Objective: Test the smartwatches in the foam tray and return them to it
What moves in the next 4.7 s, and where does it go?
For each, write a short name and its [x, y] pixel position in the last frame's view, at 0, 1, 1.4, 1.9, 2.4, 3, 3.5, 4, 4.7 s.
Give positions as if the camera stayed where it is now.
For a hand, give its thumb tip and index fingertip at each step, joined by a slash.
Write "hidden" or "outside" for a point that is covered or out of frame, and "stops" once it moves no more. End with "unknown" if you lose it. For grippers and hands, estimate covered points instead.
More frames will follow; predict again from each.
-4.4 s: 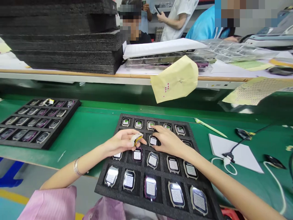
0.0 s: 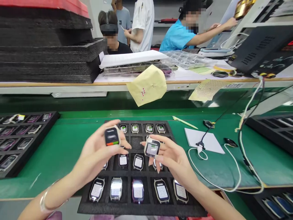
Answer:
black foam tray of smartwatches: [138, 160] [138, 160] [138, 160] [138, 160] [138, 160] [138, 156] [134, 140] stops
silver smartwatch: [112, 136] [126, 146] [126, 148] [126, 148] [120, 146] [107, 141] [108, 129] stops
silver smartwatch: [152, 148] [150, 154] [152, 155] [150, 155] [140, 144] [134, 128] stops
silver smartwatch: [105, 164] [105, 164] [105, 164] [105, 164] [105, 164] [105, 164] [102, 142] [101, 142] [104, 134]
purple smartwatch: [123, 160] [123, 160] [123, 160] [123, 160] [123, 160] [123, 160] [123, 160] [122, 141] [141, 142]
left hand: [126, 144]/[124, 125] [135, 155]/[134, 130] [135, 155]/[135, 135] [135, 155]/[135, 135] [128, 154]/[125, 131] [111, 144]/[111, 132] [102, 145]/[105, 142] [104, 147]/[106, 141] [118, 145]/[116, 132]
right hand: [155, 155]/[152, 135] [151, 161]/[148, 142] [154, 153]/[149, 143] [150, 161]/[146, 142] [140, 151]/[136, 136] [146, 214]/[142, 204] [133, 155]/[131, 148] [123, 145]/[122, 139] [137, 152]/[137, 133]

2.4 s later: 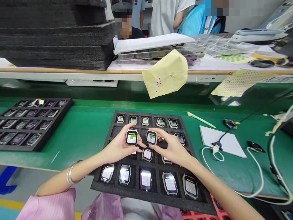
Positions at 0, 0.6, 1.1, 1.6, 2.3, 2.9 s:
black foam tray of smartwatches: [148, 152] [148, 149] [145, 133] stops
silver smartwatch: [132, 137] [118, 132] [119, 120] stops
silver smartwatch: [152, 137] [146, 121] stops
silver smartwatch: [113, 146] [113, 146] [116, 132] [115, 132] [125, 125] [135, 138]
purple smartwatch: [133, 150] [133, 150] [133, 150] [132, 133] [155, 136] [159, 143]
left hand: [141, 147]/[138, 123] [122, 134]/[122, 123] [113, 135]/[116, 132] [114, 136]/[116, 131] [131, 137]/[129, 123] [139, 140]/[140, 127]
right hand: [152, 144]/[148, 130] [154, 204]/[150, 193] [143, 148]/[142, 140] [134, 137]/[132, 130] [150, 145]/[150, 127] [162, 139]/[155, 132]

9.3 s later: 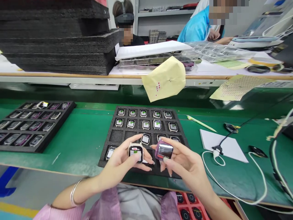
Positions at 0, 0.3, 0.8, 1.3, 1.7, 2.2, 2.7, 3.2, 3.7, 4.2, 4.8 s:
silver smartwatch: [136, 153] [135, 152] [133, 152] [128, 148] [116, 138] stops
purple smartwatch: [164, 150] [162, 152] [161, 156] [153, 156] [132, 137] stops
silver smartwatch: [146, 139] [146, 139] [146, 139] [146, 139] [146, 139] [146, 139] [146, 140] [147, 133] [144, 145] [141, 148] [145, 157]
silver smartwatch: [161, 138] [161, 138] [161, 138] [161, 138] [161, 138] [161, 138] [160, 141] [174, 133] [172, 145] [170, 154] [193, 187]
left hand: [140, 154]/[143, 134] [144, 159]/[142, 132] [140, 150]/[142, 136] [137, 153]/[135, 130] [121, 143]/[119, 125] [128, 140]/[130, 132] [142, 144]/[146, 137] [148, 146]/[148, 130] [144, 160]/[149, 135] [145, 146]/[150, 136] [147, 156]/[152, 140]
right hand: [164, 156]/[162, 137] [162, 157]/[159, 138] [164, 157]/[157, 143] [152, 168]/[149, 141] [132, 144]/[128, 132] [166, 142]/[161, 137] [161, 146]/[158, 138] [167, 143]/[166, 127] [167, 141]/[162, 135] [171, 151]/[164, 142] [181, 206]/[177, 163]

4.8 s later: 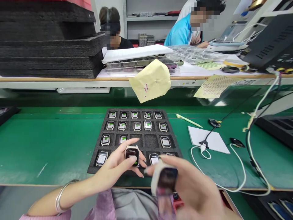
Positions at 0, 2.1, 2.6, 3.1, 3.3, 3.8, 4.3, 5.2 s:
silver smartwatch: [132, 156] hidden [131, 151] [128, 148] [128, 148] [128, 150] [128, 148] [135, 142]
silver smartwatch: [165, 180] [157, 145] [159, 150] [153, 152] [153, 154] [152, 156] [149, 154] [151, 141]
right hand: [164, 200]/[161, 159] [156, 151]/[154, 132] [156, 148]/[154, 139] [153, 160]/[150, 140] [155, 158]/[150, 140] [154, 159]/[147, 143] [149, 160]/[144, 140] [168, 144]/[165, 137]

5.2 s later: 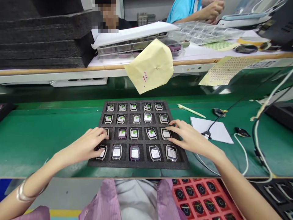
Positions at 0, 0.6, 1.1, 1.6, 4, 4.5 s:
silver smartwatch: [102, 152] [103, 153] [110, 153] [123, 153] hidden hidden
silver smartwatch: [166, 134] [166, 133] [179, 137] [163, 144] hidden hidden
left hand: [105, 146]/[110, 141] [100, 150]/[105, 149] unknown
right hand: [169, 136]/[166, 130] [166, 136]/[166, 130] [180, 141]/[166, 128] [159, 150]/[157, 127] unknown

